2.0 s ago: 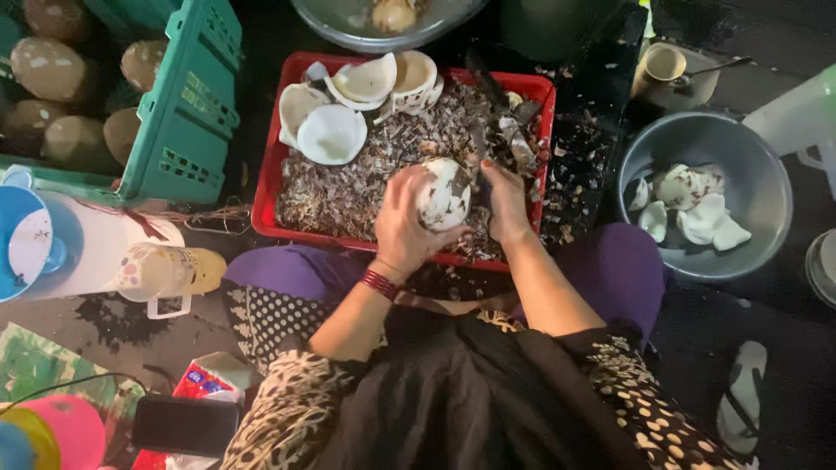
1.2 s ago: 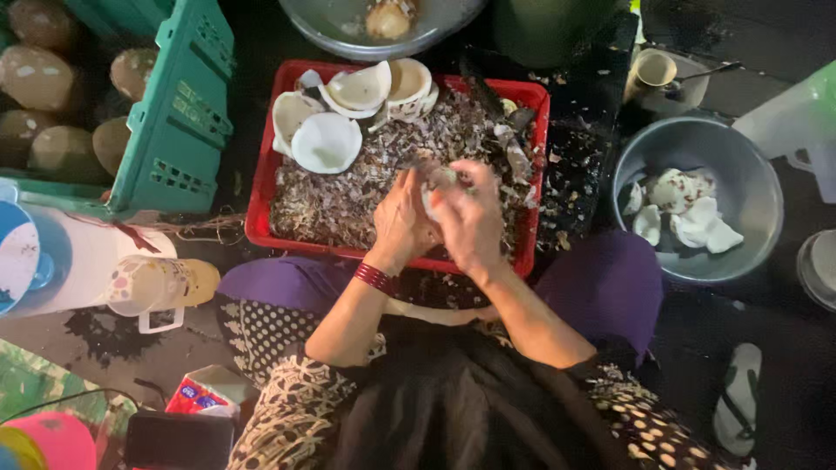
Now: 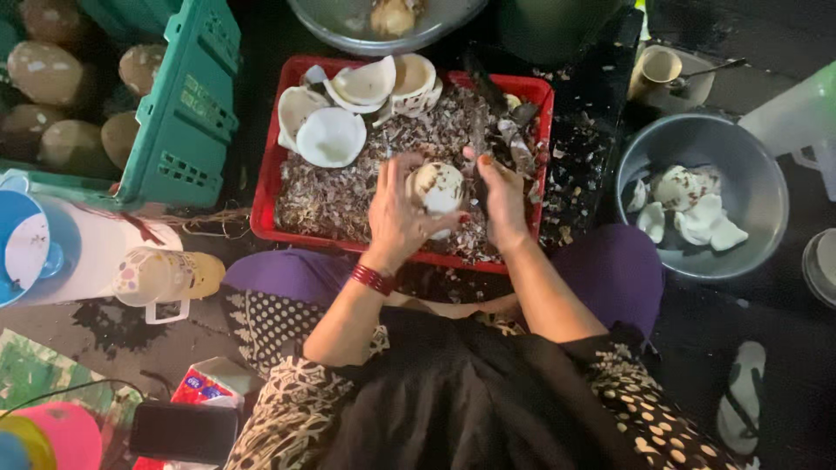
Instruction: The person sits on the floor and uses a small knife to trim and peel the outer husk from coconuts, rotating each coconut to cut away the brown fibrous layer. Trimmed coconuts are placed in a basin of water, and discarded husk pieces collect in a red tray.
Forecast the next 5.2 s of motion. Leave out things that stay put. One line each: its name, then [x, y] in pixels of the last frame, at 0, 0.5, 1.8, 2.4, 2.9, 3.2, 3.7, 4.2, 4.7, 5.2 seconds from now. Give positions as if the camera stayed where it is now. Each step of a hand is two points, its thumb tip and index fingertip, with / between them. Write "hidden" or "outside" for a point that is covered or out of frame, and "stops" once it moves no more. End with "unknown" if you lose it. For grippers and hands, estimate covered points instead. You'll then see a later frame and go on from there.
white peeled coconut: [439, 189] [440, 197] [445, 200] [449, 194] [443, 205] [450, 200] [437, 196] [448, 196] [443, 236] [463, 310]
small black-handled peeling knife: [478, 154] [428, 176] [473, 173] [482, 161] [429, 173] [495, 148] [480, 187] [474, 162] [499, 163] [488, 150]
left hand: [461, 216]/[422, 158] [455, 210]/[436, 158] [464, 233]/[430, 158] [461, 221]/[436, 167] [448, 207]/[435, 163] [452, 219]/[435, 163] [458, 224]/[412, 159] [462, 232]/[425, 167] [394, 276]/[431, 176] [344, 339]/[493, 213]
right hand: [475, 168]/[461, 161] [463, 174]/[462, 173] [481, 171]/[469, 168] [462, 174]/[459, 171] [466, 175]/[464, 165] [461, 159]/[462, 169] [483, 167]/[466, 168] [463, 168]/[457, 173] [502, 152]/[492, 152] [501, 170]/[488, 166]

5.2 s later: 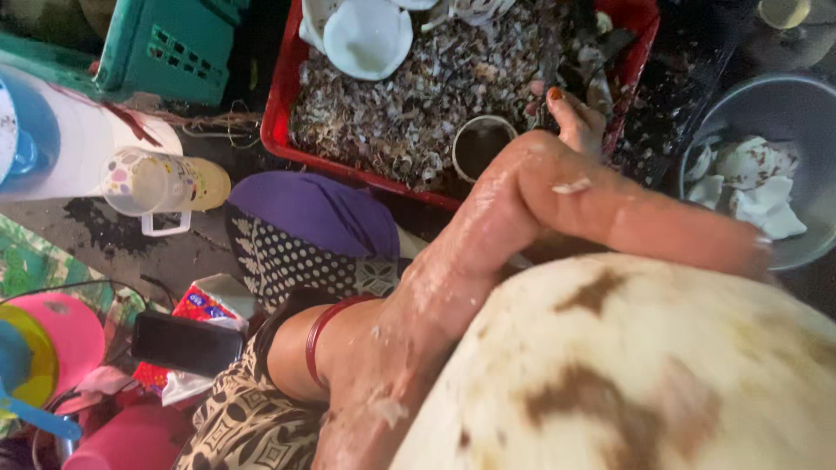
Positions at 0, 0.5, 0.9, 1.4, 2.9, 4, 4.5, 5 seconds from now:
white peeled coconut: [627, 392] [479, 181] [480, 133] [497, 140] [490, 147] [498, 138] stops
small black-handled peeling knife: [551, 78] [582, 76] [544, 91] hidden [538, 105] [523, 130] [497, 129] [467, 129]
right hand: [561, 106]/[545, 98] [587, 92]/[568, 81] [539, 123]/[530, 110] [517, 126]/[523, 111] [547, 121]/[530, 113] [530, 104]/[514, 101] [511, 117]/[506, 107] [509, 129]/[512, 113]

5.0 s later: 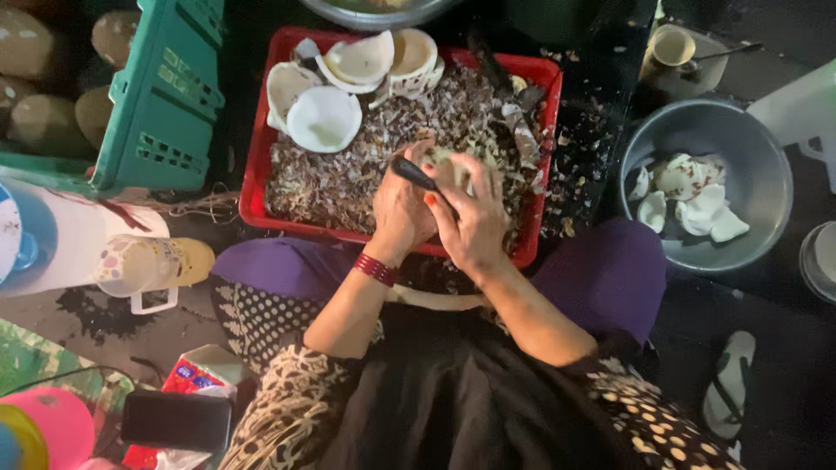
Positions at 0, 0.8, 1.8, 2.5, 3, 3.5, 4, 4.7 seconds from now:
white peeled coconut: [444, 180] [440, 178] [452, 181] [449, 196] [443, 190] [428, 179] [377, 122] [404, 138]
small black-handled peeling knife: [418, 176] hidden [483, 143] [470, 173] [476, 154] [497, 119] [461, 174] [461, 174]
large dark cleaver knife: [499, 84] [499, 84] [499, 84] [499, 84] [499, 84] [499, 84] [463, 51] [390, 141]
left hand: [460, 206]/[431, 137] [459, 204]/[430, 144] [457, 213]/[439, 148] [457, 216]/[435, 165] [454, 216]/[432, 159] [445, 204]/[414, 147] [325, 125]/[368, 101] [354, 122]/[391, 108]
right hand: [452, 172]/[454, 159] [465, 178]/[465, 165] [476, 150]/[468, 151] [461, 168]/[454, 163] [457, 161]/[456, 153] [492, 146]/[496, 126] [512, 133]/[503, 124] [432, 181]/[439, 194]

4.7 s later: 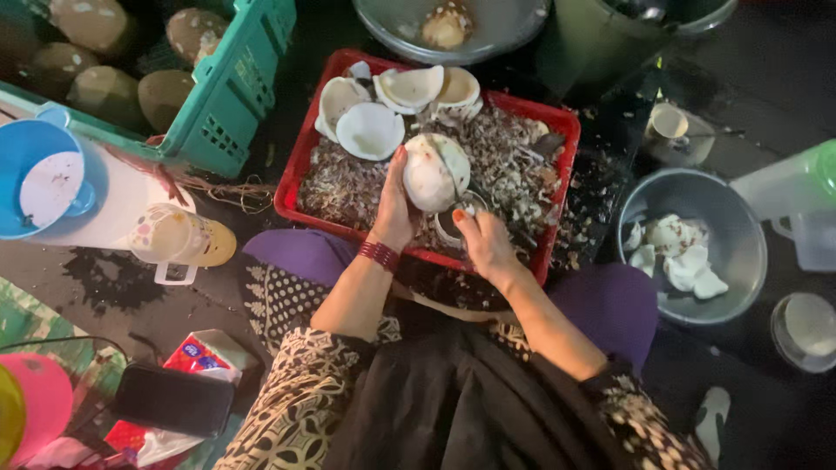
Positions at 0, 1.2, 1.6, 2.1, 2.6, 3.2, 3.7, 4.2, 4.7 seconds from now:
white peeled coconut: [435, 171] outside [436, 13] [445, 28] [442, 0] [440, 16] [441, 25] [447, 80] [448, 98]
large dark cleaver knife: [447, 170] outside outside [457, 14] [455, 148] stops
left hand: [394, 150]/[426, 143] [385, 15]/[428, 2] [396, 9]/[426, 1] [408, 22]/[433, 17] outside [438, 20]/outside [449, 52]/[427, 12] [409, 113]/[434, 70] [392, 84]/[436, 77]
right hand: [459, 212]/[461, 226] [485, 75]/[473, 99] [490, 49]/[482, 59] [463, 80]/[471, 97] [495, 100]/[490, 83] [431, 85]/[463, 3] [441, 76]/outside [494, 83]/[468, 47] [467, 99]/[484, 76]

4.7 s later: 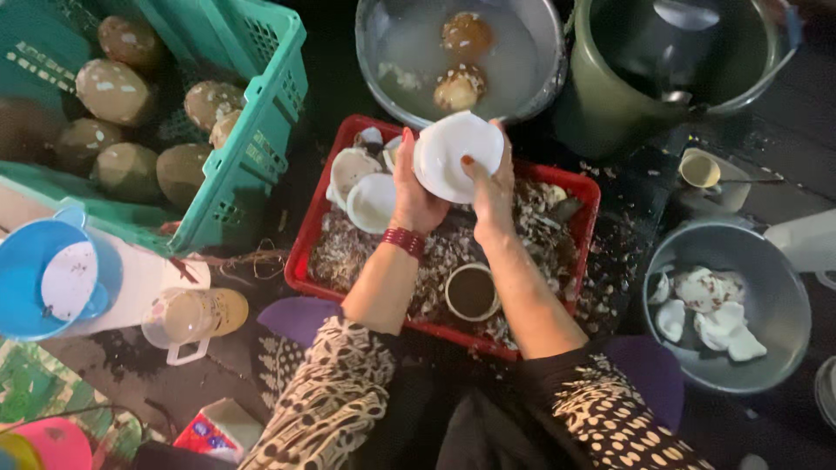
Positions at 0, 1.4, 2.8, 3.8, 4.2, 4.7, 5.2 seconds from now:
white peeled coconut: [458, 157] [667, 267] [684, 285] stops
small black-handled peeling knife: [511, 281] [511, 281] [511, 281] [511, 281] [510, 273] [509, 264] [508, 254]
large dark cleaver knife: [464, 219] [464, 219] [464, 219] [464, 219] [459, 214] [490, 233] hidden
brown coconut with white patches: [458, 87] [458, 87] [469, 67] [476, 292] stops
left hand: [404, 133]/[449, 123] [547, 271]/[533, 207] [433, 202]/[418, 169] [484, 295]/[468, 230] [487, 279]/[469, 221] [478, 293]/[467, 220] [485, 288]/[465, 211]
right hand: [481, 147]/[499, 122] [680, 267]/[663, 252] [524, 48]/[507, 47] [526, 243]/[516, 231] [502, 220]/[498, 198] [509, 221]/[509, 221] [512, 271]/[511, 238]

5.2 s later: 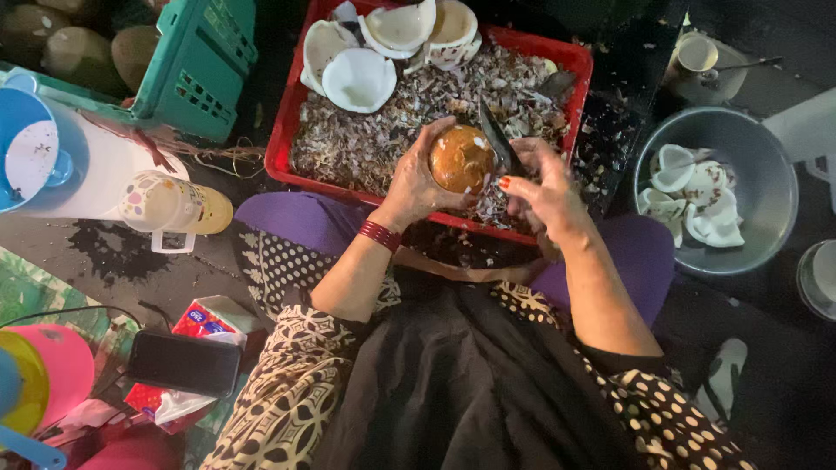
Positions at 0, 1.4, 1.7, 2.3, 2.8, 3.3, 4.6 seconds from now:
small black-handled peeling knife: [499, 144] [501, 155] [459, 161] [483, 154] [458, 166] [457, 164] [458, 159]
left hand: [477, 202]/[453, 120] [474, 200]/[451, 122] [470, 199]/[447, 123] [471, 186]/[443, 117] [471, 203]/[456, 126] stops
right hand: [504, 184]/[503, 152] [497, 155]/[508, 129] [467, 192]/[497, 146] [483, 179]/[501, 141] [461, 190]/[491, 143] [464, 174]/[493, 123] [465, 183]/[497, 139]

